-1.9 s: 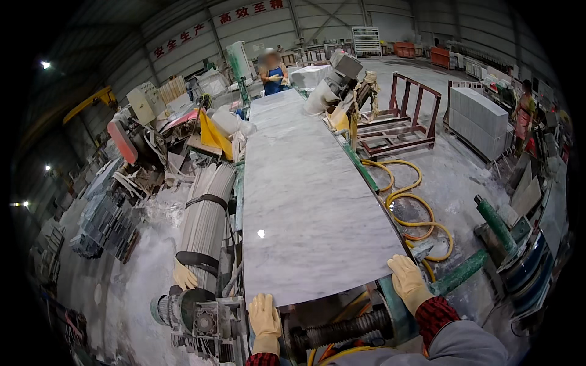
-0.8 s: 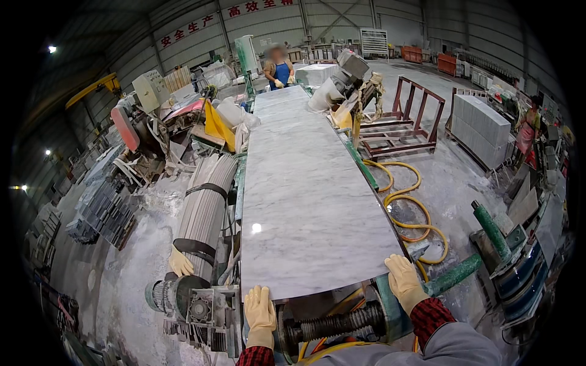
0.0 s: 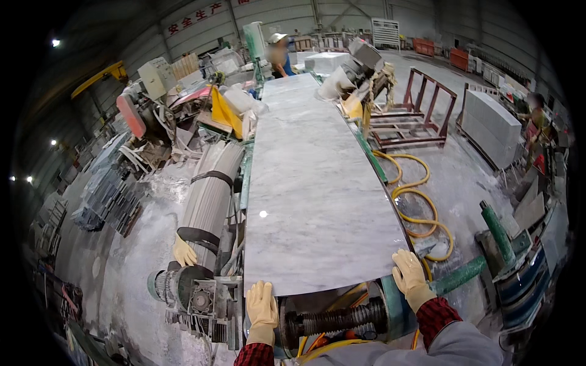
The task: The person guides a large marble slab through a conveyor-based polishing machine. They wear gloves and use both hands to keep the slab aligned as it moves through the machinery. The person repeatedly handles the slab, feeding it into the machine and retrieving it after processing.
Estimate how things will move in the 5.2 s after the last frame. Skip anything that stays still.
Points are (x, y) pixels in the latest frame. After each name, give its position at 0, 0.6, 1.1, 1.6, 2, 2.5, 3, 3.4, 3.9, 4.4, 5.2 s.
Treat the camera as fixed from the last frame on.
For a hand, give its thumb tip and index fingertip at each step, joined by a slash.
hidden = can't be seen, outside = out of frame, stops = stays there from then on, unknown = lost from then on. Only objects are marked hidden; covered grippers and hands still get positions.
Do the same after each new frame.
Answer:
white marble slab: (324, 244) (325, 247) (324, 249) (323, 251) (324, 253) (326, 255) (325, 257) (325, 259) (325, 261) stops
left hand: (272, 297)/(269, 285) (272, 297)/(270, 287) (273, 299)/(269, 286) (273, 301)/(269, 289) (272, 302)/(267, 291) (266, 302)/(255, 291) (265, 304)/(250, 294) (265, 304)/(253, 294) (264, 306)/(251, 297) stops
right hand: (395, 268)/(396, 256) (394, 271)/(399, 256) (395, 272)/(401, 257) (398, 273)/(406, 259) (398, 274)/(403, 261) (402, 274)/(406, 263) (404, 274)/(407, 267) (402, 277)/(405, 267) (403, 279)/(407, 267) stops

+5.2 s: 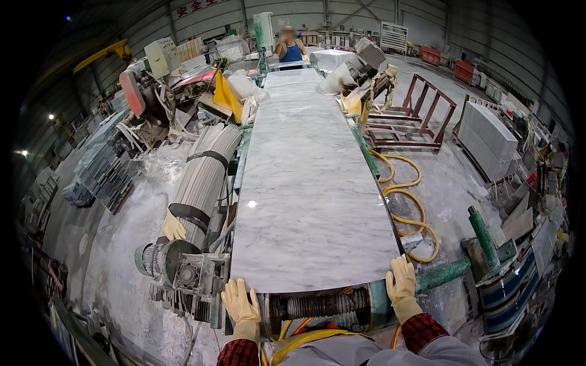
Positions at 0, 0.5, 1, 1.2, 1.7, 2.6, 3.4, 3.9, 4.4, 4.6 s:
white marble slab: (313, 250) (313, 251) (313, 253) (314, 253) (317, 254) (313, 254) (318, 257) (316, 271) (319, 306) (319, 308)
left hand: (252, 291)/(240, 281) (252, 293)/(239, 283) (252, 295)/(240, 285) (252, 294)/(240, 284) (250, 295)/(240, 285) (252, 289)/(240, 276) (256, 293)/(245, 279) (252, 306)/(244, 291) (254, 322)/(248, 302) (251, 290)/(247, 270)
right hand: (389, 274)/(394, 262) (390, 276)/(395, 263) (390, 277)/(395, 265) (390, 278)/(395, 265) (393, 284)/(396, 274) (378, 262)/(383, 246) (337, 307)/(332, 304) (338, 296)/(332, 299) (349, 337)/(338, 339) (336, 343)/(333, 345)

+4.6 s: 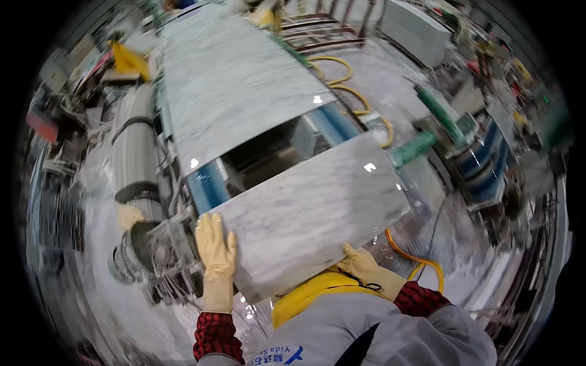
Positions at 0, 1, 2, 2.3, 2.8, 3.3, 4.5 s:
white marble slab: (307, 220) (391, 175) (463, 190) (474, 179) (487, 166) (488, 153) (493, 145)
left hand: (230, 233)/(216, 215) (308, 175)/(290, 176) (445, 172)/(437, 175) (452, 165)/(443, 166) (447, 170)/(438, 181) (454, 155)/(449, 165) (465, 148)/(463, 156)
right hand: (340, 249)/(338, 252) (388, 219)/(380, 216) (473, 202)/(471, 202) (485, 204)/(486, 197) (474, 219)/(467, 224) (479, 201)/(470, 203) (486, 188)/(481, 185)

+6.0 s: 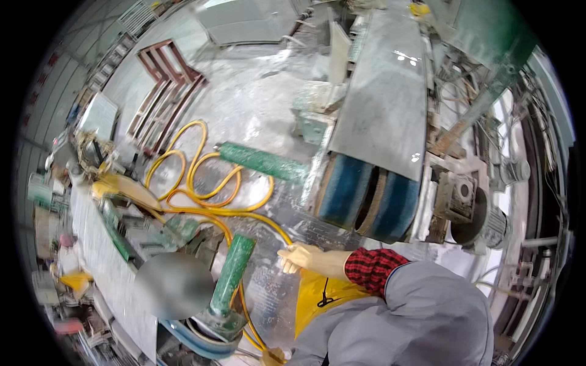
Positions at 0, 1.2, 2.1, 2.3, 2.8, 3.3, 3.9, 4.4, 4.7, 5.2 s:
white marble slab: (133, 307) (133, 307) (130, 334) (131, 332) (125, 340) stops
left hand: (269, 341)/(272, 346) outside outside outside (171, 354)/(162, 352) (171, 356)/(162, 353) stops
right hand: (278, 257)/(283, 266) (200, 332)/(206, 331) (180, 312)/(167, 303) (177, 311)/(166, 305) (181, 302)/(169, 293) (179, 305)/(167, 297) (180, 308)/(168, 300) stops

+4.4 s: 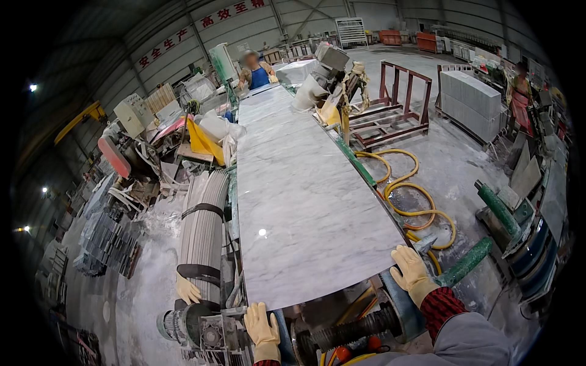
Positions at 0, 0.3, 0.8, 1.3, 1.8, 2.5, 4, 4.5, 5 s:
white marble slab: (318, 249) (318, 250) (318, 251) (319, 252) (320, 254) (321, 256) (325, 259) (324, 262) (325, 264)
left hand: (272, 315)/(262, 305) (272, 315)/(262, 305) (273, 317)/(262, 306) (273, 318)/(262, 308) (274, 319)/(262, 308) (274, 321)/(263, 311) (273, 327)/(262, 316) stops

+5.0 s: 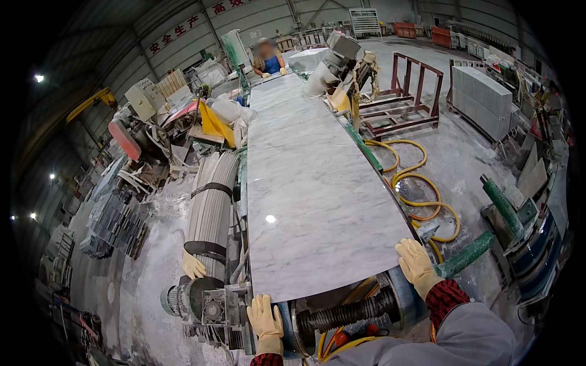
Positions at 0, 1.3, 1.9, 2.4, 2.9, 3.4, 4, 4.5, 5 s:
left hand: (276, 307)/(266, 296) (277, 311)/(268, 300) (277, 313)/(268, 302) (278, 314)/(268, 304) (278, 317)/(269, 306) (280, 315)/(270, 305) (285, 284)/(271, 271) (283, 283)/(271, 271) (278, 284)/(271, 272)
right hand: (401, 260)/(399, 247) (403, 264)/(401, 251) (404, 265)/(402, 252) (405, 266)/(403, 254) (405, 267)/(404, 256) (404, 269)/(404, 257) (390, 254)/(391, 237) (391, 250)/(390, 233) (393, 249)/(392, 234)

